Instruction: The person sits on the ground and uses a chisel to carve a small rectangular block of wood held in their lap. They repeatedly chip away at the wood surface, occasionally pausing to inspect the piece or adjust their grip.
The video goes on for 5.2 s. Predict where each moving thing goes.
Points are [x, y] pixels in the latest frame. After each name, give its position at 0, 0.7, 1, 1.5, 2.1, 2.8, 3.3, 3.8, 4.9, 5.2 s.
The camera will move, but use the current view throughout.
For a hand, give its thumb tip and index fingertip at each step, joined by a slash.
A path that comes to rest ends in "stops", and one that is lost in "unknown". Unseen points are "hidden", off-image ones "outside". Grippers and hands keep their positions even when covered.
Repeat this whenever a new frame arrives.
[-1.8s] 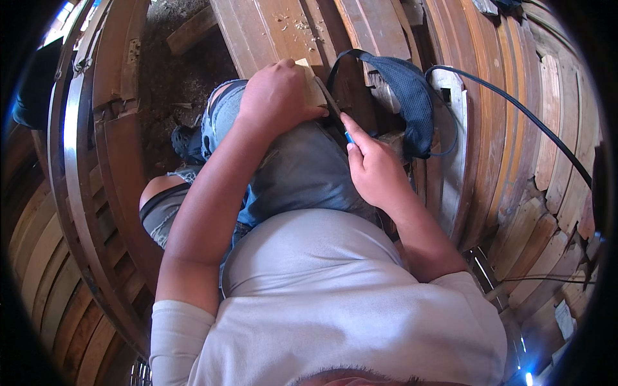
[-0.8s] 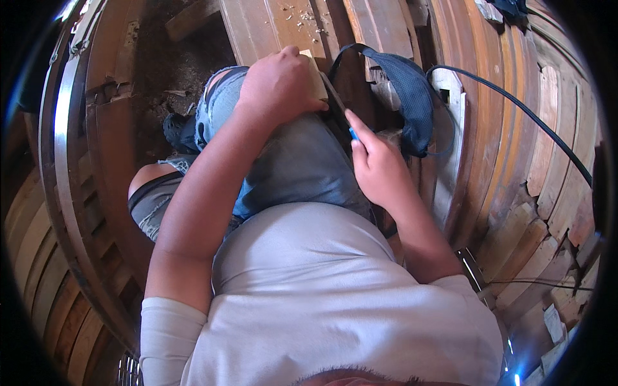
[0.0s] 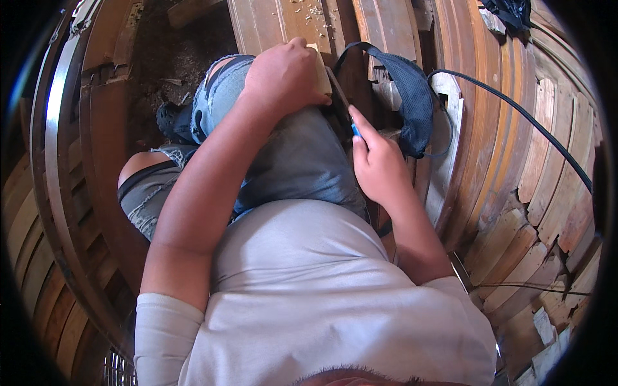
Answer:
small rectangular wood block: [321, 70] [321, 72] [320, 71] [318, 70] [319, 46] [309, 45] stops
blue-handled chisel: [351, 119] [357, 131] [350, 128] [345, 124] [352, 101] [344, 91] [340, 89] [332, 63] [334, 72] [342, 90]
left hand: [325, 99]/[303, 66] [324, 99]/[305, 66] [322, 96]/[302, 65] [320, 97]/[301, 67] [320, 67]/[306, 39] [304, 45]/[290, 22] [304, 45]/[292, 22] [304, 45]/[294, 22] [306, 43]/[289, 22] [307, 44]/[289, 25]
right hand: [356, 140]/[352, 109] [363, 153]/[358, 121] [355, 148]/[353, 114] [350, 146]/[346, 115] [354, 117]/[354, 88] [351, 121]/[348, 89] [343, 120]/[344, 86] [332, 88]/[332, 57] [335, 97]/[336, 67] [347, 121]/[346, 89]

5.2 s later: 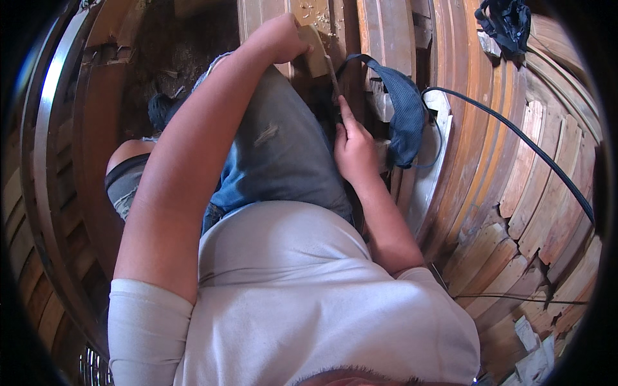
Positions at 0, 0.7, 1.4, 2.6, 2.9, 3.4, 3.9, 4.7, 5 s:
blue-handled chisel: [339, 96] [332, 79] [336, 94] [331, 73] [336, 85] [334, 71] [337, 78] [332, 68] [333, 68]
right hand: [340, 128]/[343, 96] [330, 104]/[336, 73] [337, 125]/[339, 93] [332, 102]/[333, 71] [339, 113]/[338, 83] [339, 100]/[334, 69] [342, 106]/[337, 77] [340, 100]/[333, 69] [339, 100]/[333, 69]

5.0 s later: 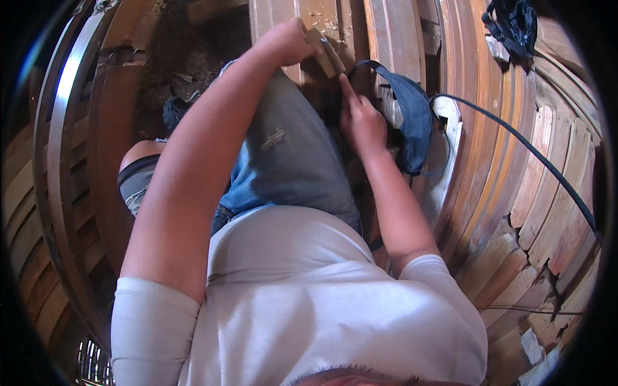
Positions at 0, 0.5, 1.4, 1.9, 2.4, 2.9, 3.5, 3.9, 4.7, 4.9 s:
small rectangular wood block: [323, 53] [326, 56] [324, 55] [325, 56] [328, 53] [325, 49] [322, 44] stops
blue-handled chisel: [343, 75] [346, 81] [342, 74] [342, 73] [343, 77] [345, 77] [341, 65] [343, 68] [341, 62] [348, 72]
left hand: [319, 54]/[300, 33] [321, 55]/[302, 36] [320, 58]/[303, 34] [321, 56]/[304, 33] [321, 54]/[293, 47] [325, 50]/[303, 52] [321, 46]/[304, 53] [324, 44]/[305, 53] [323, 42]/[304, 41] [323, 44]/[301, 37]
right hand: [349, 107]/[343, 76] [353, 112]/[346, 82] [348, 107]/[341, 73] [348, 107]/[340, 71] [352, 112]/[343, 78] [353, 112]/[345, 79] [349, 100]/[339, 66] [353, 104]/[342, 71] [346, 93]/[338, 63] [355, 103]/[346, 73]

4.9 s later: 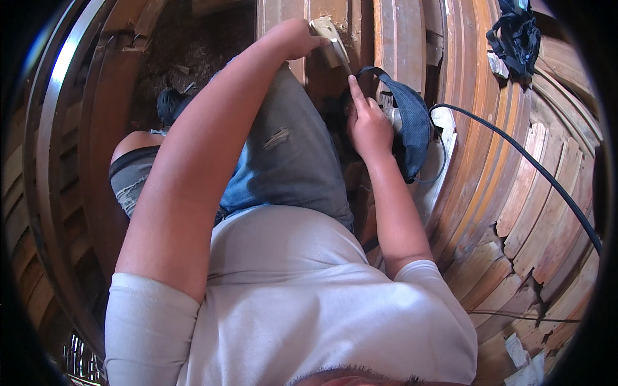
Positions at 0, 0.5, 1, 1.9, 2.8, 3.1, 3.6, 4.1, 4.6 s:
small rectangular wood block: [328, 42] [329, 42] [331, 37] [327, 37] [315, 49] stops
blue-handled chisel: [351, 76] [347, 70] [367, 70] [362, 66] [329, 79] [329, 69] [329, 65] [332, 72] [333, 73]
left hand: [328, 46]/[305, 36] [328, 42]/[302, 24] [328, 38]/[299, 17] [330, 56]/[326, 21] [320, 46]/[303, 28] stops
right hand: [355, 107]/[348, 77] [353, 104]/[346, 71] [360, 81]/[367, 69] [362, 69]/[355, 61] [326, 99]/[329, 74] [331, 85]/[331, 61] [331, 78]/[330, 57] [334, 86]/[335, 67] [335, 85]/[335, 66]

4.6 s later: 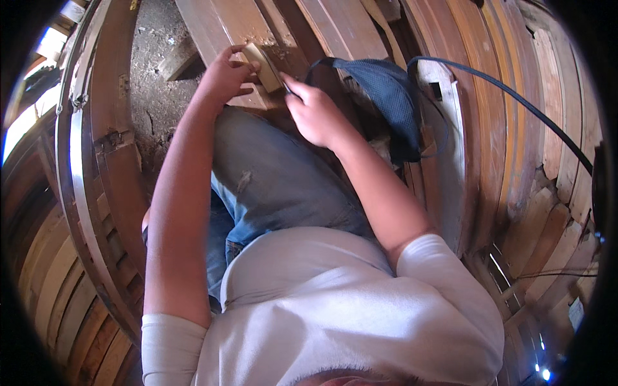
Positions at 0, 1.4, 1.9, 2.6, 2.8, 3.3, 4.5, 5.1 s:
small rectangular wood block: [263, 67] [210, 109] [200, 160] [224, 176] [215, 178] [192, 177] [165, 213] [169, 213]
blue-handled chisel: [284, 84] [288, 88] [226, 107] [260, 69] [273, 122] [252, 196] [236, 229] [237, 227]
left hand: [261, 65]/[245, 51] [192, 118]/[197, 85] [183, 170]/[185, 121] [212, 185]/[203, 137] [195, 178]/[204, 139] [188, 188]/[178, 134] [174, 221]/[134, 181] [173, 220]/[143, 180]
right hand: [289, 95]/[285, 75] [295, 115]/[278, 59] [227, 133]/[223, 102] [241, 89]/[245, 77] [276, 131]/[267, 126] [256, 203]/[255, 210] [238, 234]/[255, 253] [241, 231]/[247, 250]

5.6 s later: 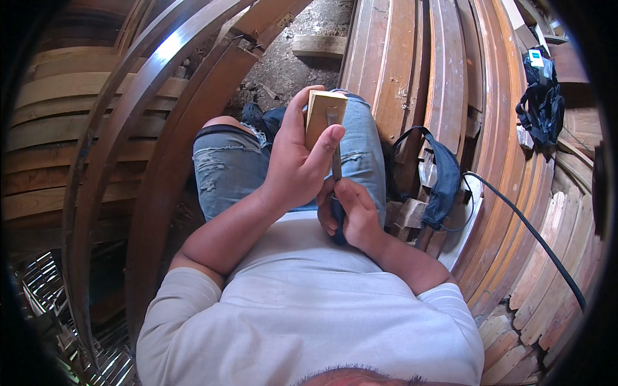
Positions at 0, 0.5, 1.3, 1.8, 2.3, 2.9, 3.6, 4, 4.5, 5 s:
small rectangular wood block: [323, 120] [339, 138] [329, 125] [329, 129] [331, 137] [329, 136] [324, 137] stops
left hand: [335, 126]/[318, 88] [347, 147]/[327, 103] [343, 129]/[327, 93] [349, 136]/[328, 100] [349, 150]/[329, 110] [342, 140]/[328, 101] [332, 119]/[327, 90] [334, 122]/[324, 91] [336, 128]/[325, 102] [335, 130]/[323, 103]
right hand: [341, 179]/[320, 201] [353, 175]/[325, 169] [348, 181]/[321, 163] [349, 184]/[321, 166] [348, 189]/[322, 166] [351, 187]/[322, 167] [351, 177]/[317, 167] [351, 177]/[318, 170] [350, 179]/[317, 180] [349, 180]/[318, 186]

